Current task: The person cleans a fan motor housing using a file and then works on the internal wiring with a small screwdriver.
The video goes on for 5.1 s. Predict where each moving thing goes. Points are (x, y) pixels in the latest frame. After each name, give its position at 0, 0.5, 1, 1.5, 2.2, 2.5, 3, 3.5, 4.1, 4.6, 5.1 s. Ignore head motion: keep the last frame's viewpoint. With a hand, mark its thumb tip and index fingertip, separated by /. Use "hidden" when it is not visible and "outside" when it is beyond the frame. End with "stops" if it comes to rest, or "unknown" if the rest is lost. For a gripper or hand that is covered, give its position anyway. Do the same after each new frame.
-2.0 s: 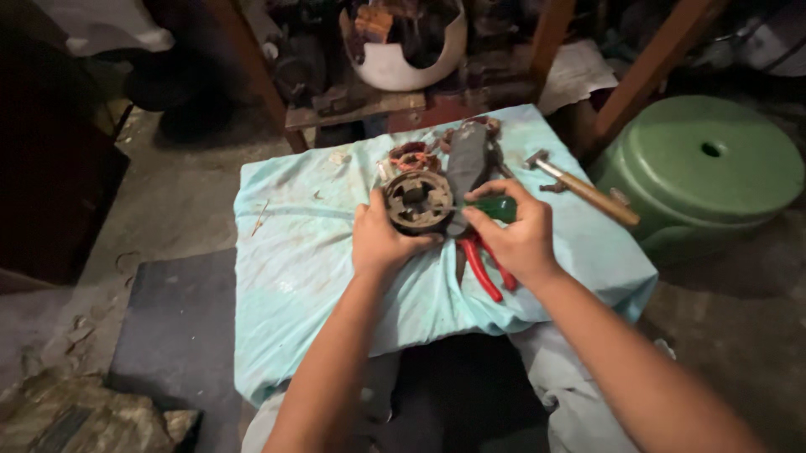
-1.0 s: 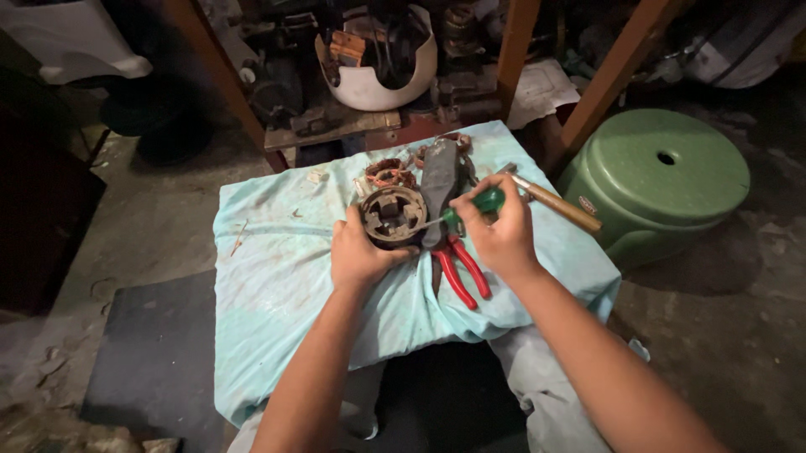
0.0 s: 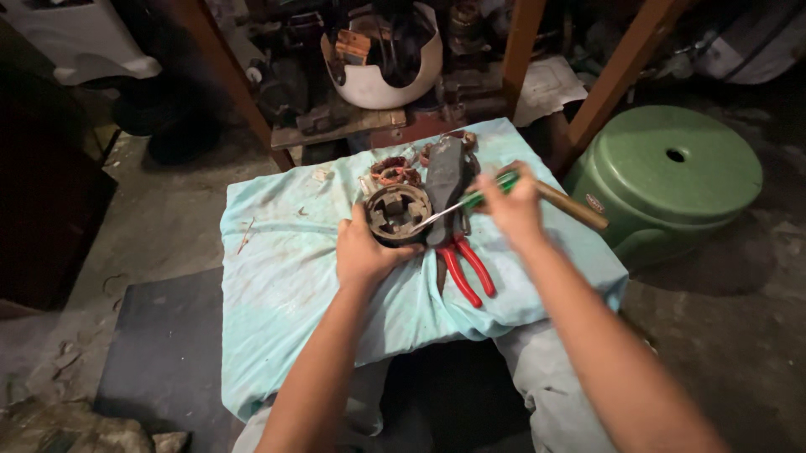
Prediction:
green-handled screwdriver: (470, 201) (459, 200) (472, 194) (497, 184) (469, 206) (457, 209) (444, 229) (440, 241) (427, 243) (420, 248) (421, 246)
left hand: (417, 251)/(369, 211) (416, 251)/(367, 211) (418, 253)/(399, 205) (422, 239)/(404, 208) (377, 179)/(354, 190) (390, 190)/(392, 181) (400, 190)/(391, 184) (401, 194)/(396, 180) (403, 201)/(399, 194) (394, 201)/(397, 192) (396, 202)/(399, 193)
right hand: (483, 176)/(500, 170) (452, 195)/(469, 183) (448, 203)/(463, 188) (524, 165)/(531, 163) (481, 191)/(493, 185) (470, 203)/(488, 194) (455, 227)/(474, 216) (449, 242)/(440, 229) (417, 244)/(415, 234) (417, 247)/(411, 237) (421, 252)/(416, 237)

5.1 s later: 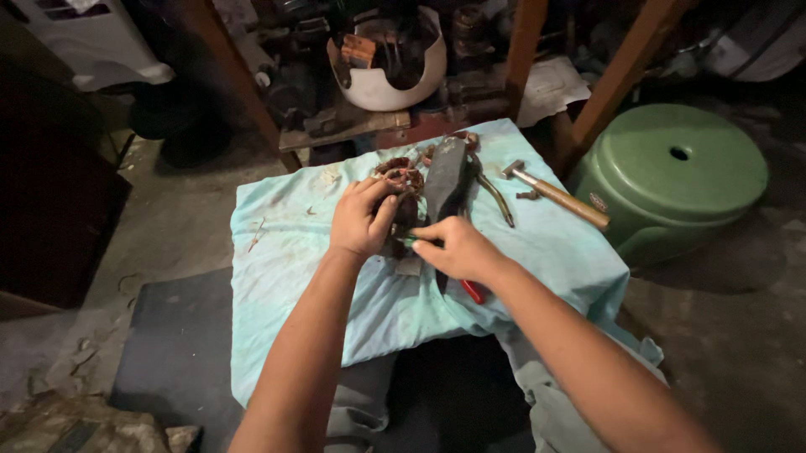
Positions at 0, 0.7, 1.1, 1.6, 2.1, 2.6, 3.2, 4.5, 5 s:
green-handled screwdriver: (421, 243) (427, 249) (459, 246) (443, 254) (449, 233) (453, 228) (436, 227) (427, 225) (429, 222)
left hand: (395, 200)/(399, 191) (396, 189)/(401, 180) (395, 193)/(396, 186) (404, 193)/(395, 190) (402, 203)/(394, 188) (376, 206)/(365, 193) (394, 261)/(357, 206) stops
right hand: (420, 249)/(416, 234) (420, 249)/(422, 231) (459, 247)/(458, 241) (438, 256)/(438, 247) (446, 240)/(448, 224) (453, 237)/(453, 217) (442, 239)/(438, 218) (442, 237)/(427, 224) (434, 236)/(425, 220)

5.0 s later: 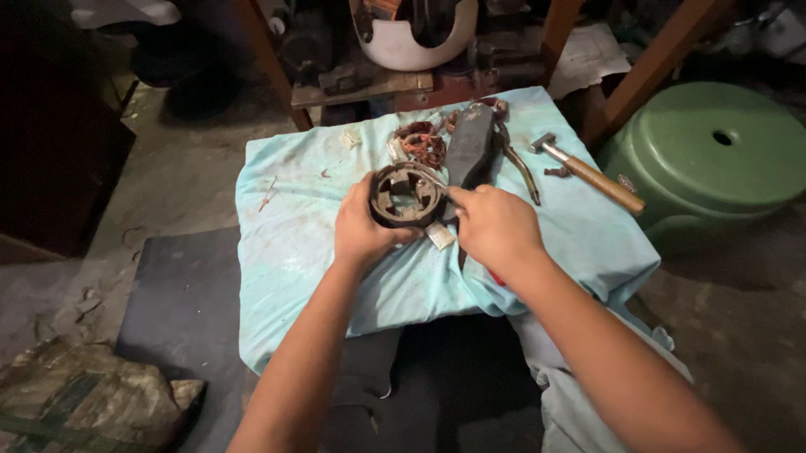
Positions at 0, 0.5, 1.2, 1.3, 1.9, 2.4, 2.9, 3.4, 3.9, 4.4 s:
green-handled screwdriver: (456, 196) (429, 203) (420, 223) (418, 223) (416, 218) (422, 230) (435, 213) (417, 222) (409, 219) (408, 220)
right hand: (460, 212)/(452, 194) (430, 205)/(430, 192) (418, 229)/(417, 219) (420, 229)/(420, 223) (420, 224)/(417, 210) (424, 237)/(414, 222) (435, 225)/(435, 204) (419, 229)/(413, 209) (413, 230)/(409, 215) (420, 237)/(411, 213)

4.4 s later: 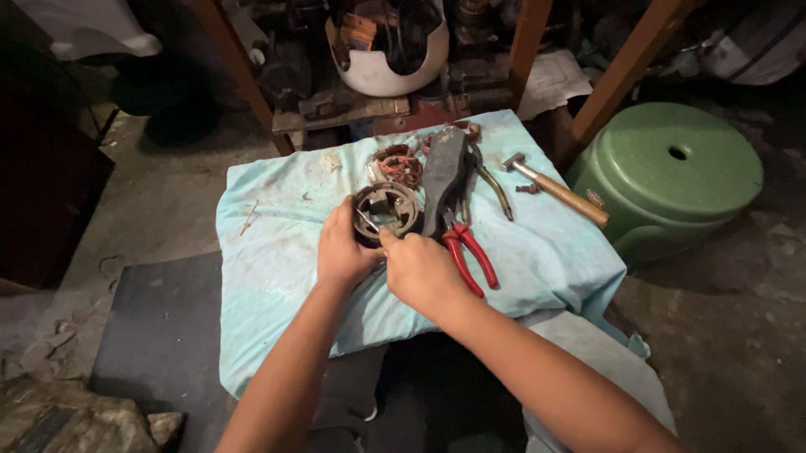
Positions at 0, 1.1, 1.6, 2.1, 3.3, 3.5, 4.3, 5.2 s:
green-handled screwdriver: (385, 238) (379, 250) (380, 241) (380, 240) (371, 234) (374, 235) (395, 228) (403, 214)
left hand: (389, 245)/(349, 195) (384, 241)/(357, 190) (387, 239)/(357, 189) (377, 237)/(354, 189) (372, 225)/(351, 192) (379, 227)/(351, 192) (389, 245)/(351, 193) (389, 248)/(349, 193)
right hand: (398, 254)/(389, 231) (390, 268)/(381, 244) (381, 253)/(383, 247) (377, 245)/(377, 246) (371, 255)/(369, 233) (374, 250)/(373, 239) (395, 228)/(385, 210) (400, 215)/(396, 201)

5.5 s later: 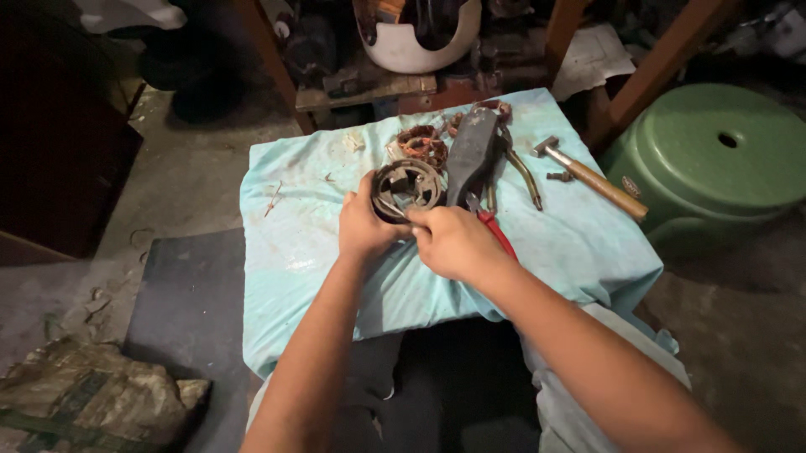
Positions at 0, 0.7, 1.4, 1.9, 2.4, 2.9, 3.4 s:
right hand: (418, 228)/(410, 217) (436, 242)/(416, 232) (430, 244)/(414, 226) (425, 233)/(420, 222) (418, 230)/(410, 219) (426, 232)/(418, 222) (413, 227)/(409, 226)

